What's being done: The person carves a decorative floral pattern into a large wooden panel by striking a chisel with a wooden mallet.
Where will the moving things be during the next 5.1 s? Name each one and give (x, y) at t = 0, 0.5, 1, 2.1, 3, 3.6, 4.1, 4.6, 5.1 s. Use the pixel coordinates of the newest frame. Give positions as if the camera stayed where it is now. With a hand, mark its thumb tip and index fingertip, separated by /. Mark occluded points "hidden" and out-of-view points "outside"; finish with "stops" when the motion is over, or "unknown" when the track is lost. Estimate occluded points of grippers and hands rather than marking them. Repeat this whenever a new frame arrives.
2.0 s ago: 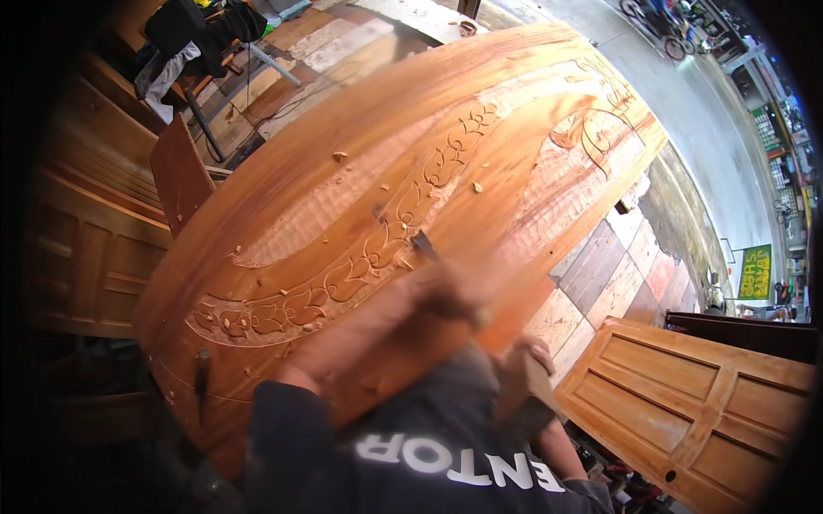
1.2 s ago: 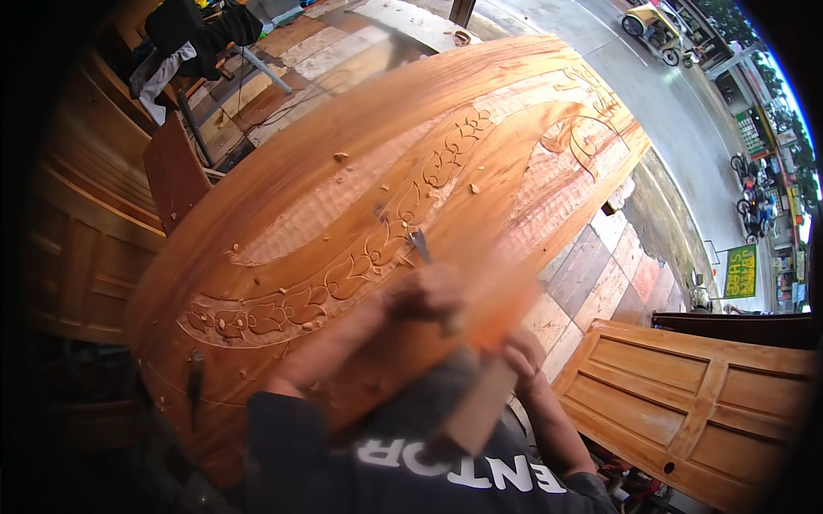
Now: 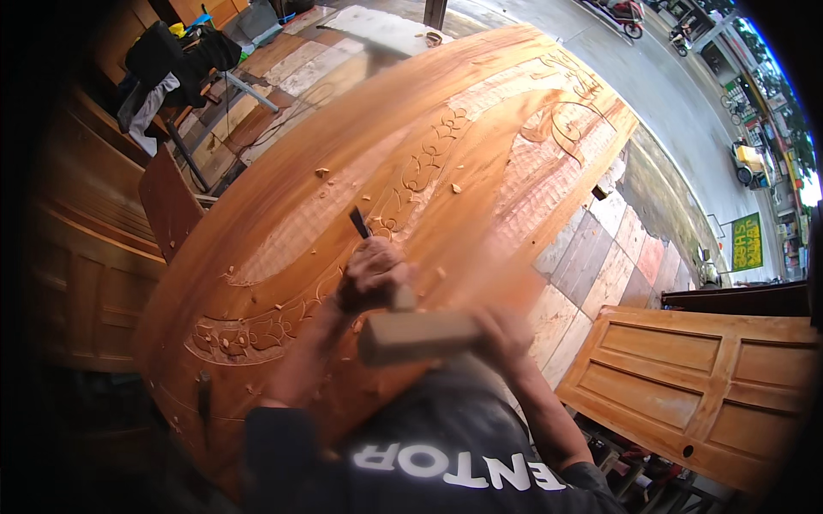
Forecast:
wooden-handled steel chisel: (379, 257) (435, 267) (423, 259) (429, 251) (434, 263) (431, 256) (427, 251) (343, 197) (365, 214)
wooden block mallet: (424, 335) (525, 382) (469, 321) (514, 277) (571, 291) (531, 285) (531, 287) (552, 247) (515, 166)
left hand: (412, 266)/(406, 271) (462, 292)/(461, 288) (458, 289)/(459, 284) (487, 262)/(487, 253) (495, 287)/(494, 283) (483, 274)/(486, 270) (483, 265)/(474, 265) (364, 176)/(353, 172) (327, 161)/(333, 171)
right hand: (475, 328)/(475, 309) (499, 342)/(527, 329) (483, 322)/(503, 305) (490, 321)/(533, 286) (526, 327)/(546, 311) (495, 332)/(539, 296) (484, 334)/(529, 295) (503, 312)/(535, 268) (505, 231)/(515, 192)

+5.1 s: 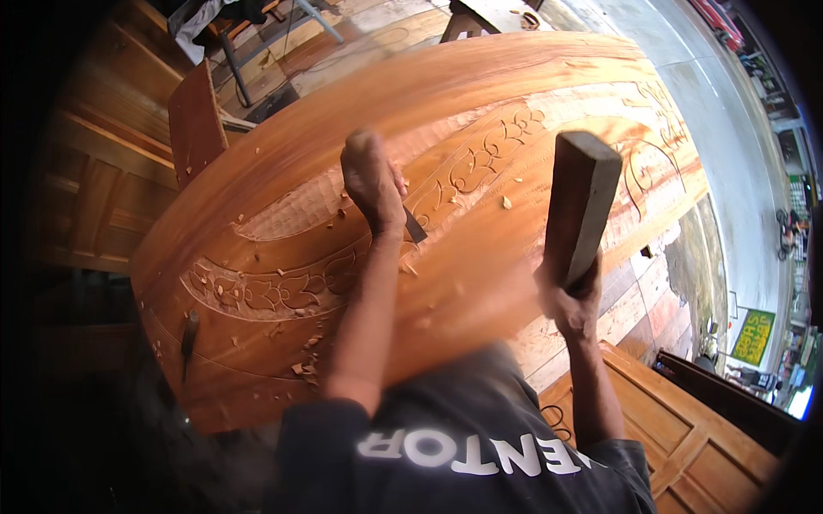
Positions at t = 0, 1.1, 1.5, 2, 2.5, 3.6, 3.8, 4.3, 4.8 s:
wooden-handled steel chisel: (399, 206) (359, 215) (441, 303) (413, 246) (442, 298) hidden hidden (437, 161) (441, 151)
wooden block mallet: (579, 209) (412, 50) (614, 164) (620, 201) (610, 210) (576, 165) (571, 171) (597, 184) (624, 139)
left hand: (372, 135)/(376, 145) (351, 165)/(334, 164) (440, 319)/(439, 274) (434, 240)/(439, 197) (442, 312)/(446, 271) (491, 247)/(507, 213) (541, 243)/(517, 209) (442, 145)/(429, 137) (393, 121)/(395, 112)
right hand: (541, 276)/(567, 236) (396, 77)/(397, 32) (576, 199)/(596, 180) (577, 210)/(582, 206) (572, 213)/(585, 215) (567, 203)/(574, 171) (561, 208)/(560, 189) (573, 208)/(577, 198) (590, 176)/(593, 167)

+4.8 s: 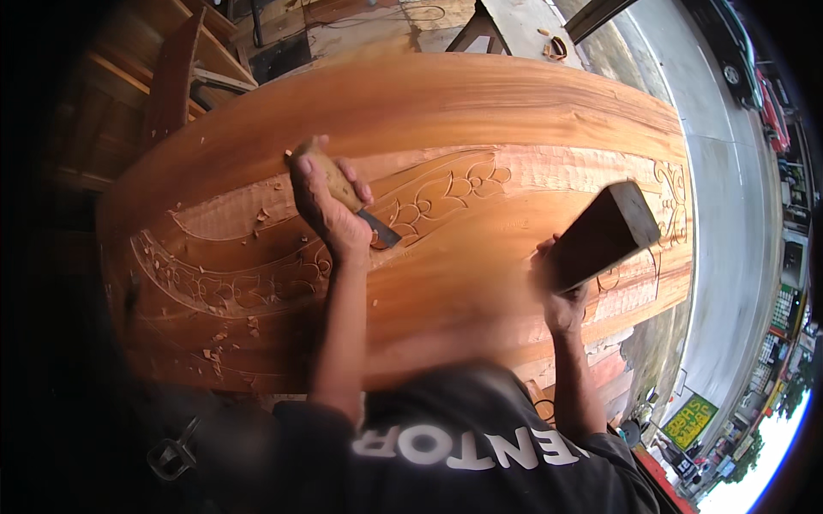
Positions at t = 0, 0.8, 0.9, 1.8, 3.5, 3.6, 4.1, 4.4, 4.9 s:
wooden-handled steel chisel: (350, 203) (394, 186) (402, 184) (364, 196) (362, 201) (364, 197) (370, 204) (375, 212) (426, 297)
wooden block mallet: (599, 238) (387, 82) (437, 1) (392, 61) (387, 21) (403, 15) (350, 51) (449, 81) (615, 268)
left hand: (295, 165)/(316, 140) (393, 120)/(384, 118) (402, 116)/(394, 114) (334, 152)/(338, 133) (345, 133)/(345, 124) (356, 126)/(355, 125) (362, 142)/(353, 134) (352, 136)/(362, 137) (490, 319)/(498, 294)
right hand: (535, 267)/(546, 255) (472, 68)/(406, 41) (461, 44)/outside (474, 82)/(417, 40) (448, 85)/(412, 10) (427, 79)/(404, 0) (422, 94)/(382, 35) (491, 149)/(474, 89) (558, 318)/(578, 294)

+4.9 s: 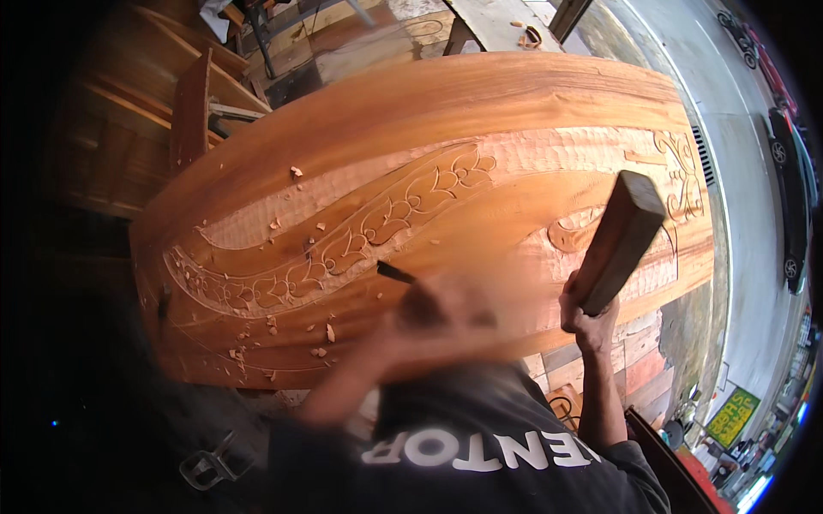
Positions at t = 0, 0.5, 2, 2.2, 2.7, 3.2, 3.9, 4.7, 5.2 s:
wooden-handled steel chisel: (422, 285) (431, 280) (423, 274) (424, 267) (426, 269) (451, 262) (453, 254) (430, 268) (443, 255)
wooden block mallet: (617, 244) (550, 413) (530, 408) (492, 342) (497, 349) (546, 396) (513, 335) (522, 381) (508, 337)
left hand: (488, 305)/(491, 278) (467, 342)/(460, 324) (474, 326)/(472, 315) (472, 321)/(469, 310) (477, 316)/(468, 308) (492, 315)/(490, 303) (495, 301)/(487, 293) (483, 313)/(475, 311) (491, 311)/(476, 299)
right hand: (561, 301)/(582, 276) (479, 394)/(504, 386) (448, 395)/(482, 393) (436, 363)/(473, 362) (431, 360)/(474, 354) (483, 391)/(513, 391) (461, 353)/(493, 353) (460, 376)/(498, 375) (457, 357)/(485, 359)

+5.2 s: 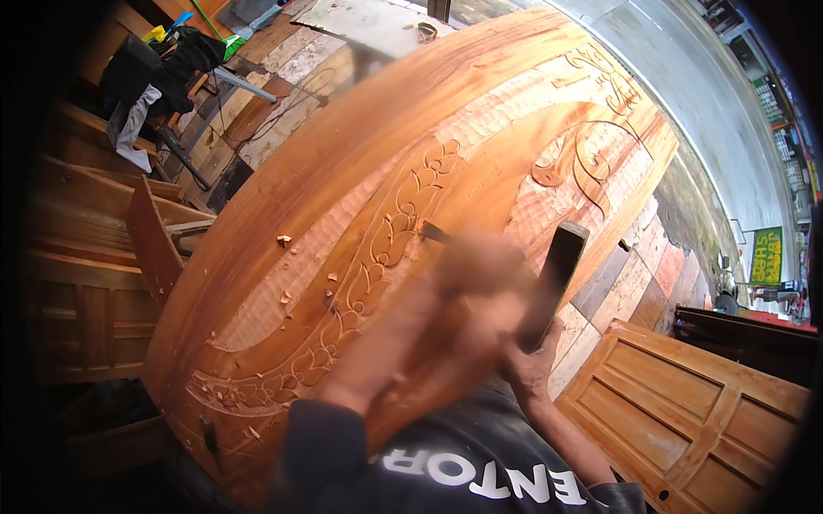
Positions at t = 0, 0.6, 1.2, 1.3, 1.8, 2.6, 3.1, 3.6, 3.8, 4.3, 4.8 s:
wooden-handled steel chisel: (457, 244) (476, 238) (448, 240) (471, 255) (501, 212) (484, 204) (491, 219) (484, 219) (483, 217) (481, 226) (475, 227)
wooden block mallet: (550, 285) (602, 288) (592, 267) (600, 276) (661, 300) (560, 240) (640, 288) (569, 268) (598, 276) (605, 296) (585, 283)
left hand: (524, 269)/(506, 265) (533, 248)/(513, 247) (519, 247)/(503, 250) (531, 259)/(516, 262) (560, 227)/(529, 221) (541, 218)/(530, 217) (553, 238)/(530, 231) (547, 242)/(524, 235) (544, 236)/(523, 231) (547, 255)/(525, 248) (537, 267)/(513, 257)
right hand: (517, 330)/(542, 317) (553, 306)/(562, 295) (545, 307)/(569, 289) (555, 315)/(578, 296) (610, 312)/(612, 306) (522, 283)/(549, 268) (592, 314)/(601, 301) (534, 302)/(558, 291) (535, 302)/(559, 290) (561, 328)/(581, 314) (532, 314)/(555, 303)

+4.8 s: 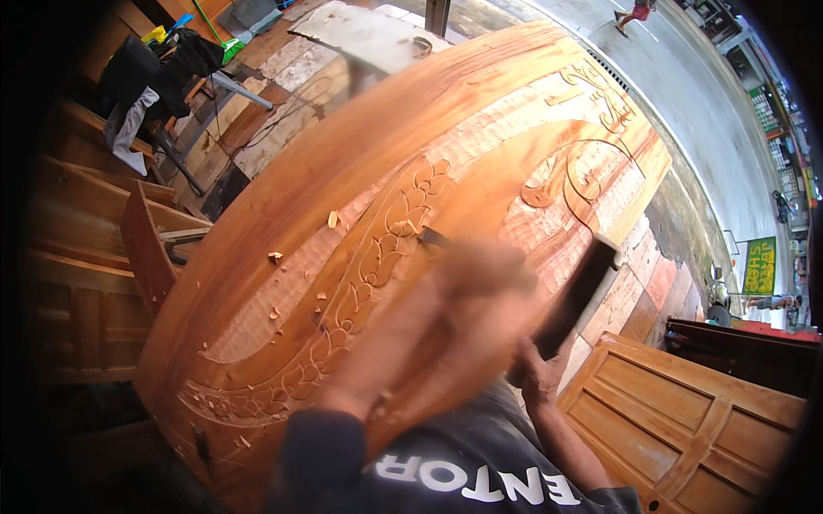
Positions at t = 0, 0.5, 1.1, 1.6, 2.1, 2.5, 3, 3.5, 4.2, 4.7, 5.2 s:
wooden-handled steel chisel: (460, 249) (453, 250) (459, 267) (445, 257) (438, 273) (404, 258) (379, 252) (345, 243) (384, 192) (391, 182) (394, 184)
wooden block mallet: (571, 303) (538, 294) (602, 343) (529, 299) (492, 301) (517, 234) (502, 223) (568, 187) (540, 88) (355, 53) (333, 98)
left hand: (521, 289)/(498, 280) (522, 280)/(500, 272) (519, 292)/(501, 288) (507, 293)/(487, 286) (469, 296)/(465, 287) (416, 269)/(415, 227) (443, 254)/(430, 201) (368, 224)/(343, 217) (327, 145)/(337, 150) (347, 130)/(357, 139) (359, 129)/(363, 138)
right hand: (517, 334)/(540, 322) (490, 340)/(520, 321) (531, 366)/(555, 354) (482, 346)/(515, 326) (464, 353)/(497, 320) (492, 293)/(517, 254) (510, 281)/(512, 238) (571, 229)/(567, 194) (538, 168)/(540, 121) (372, 88)/(342, 56) (379, 82)/(329, 74)

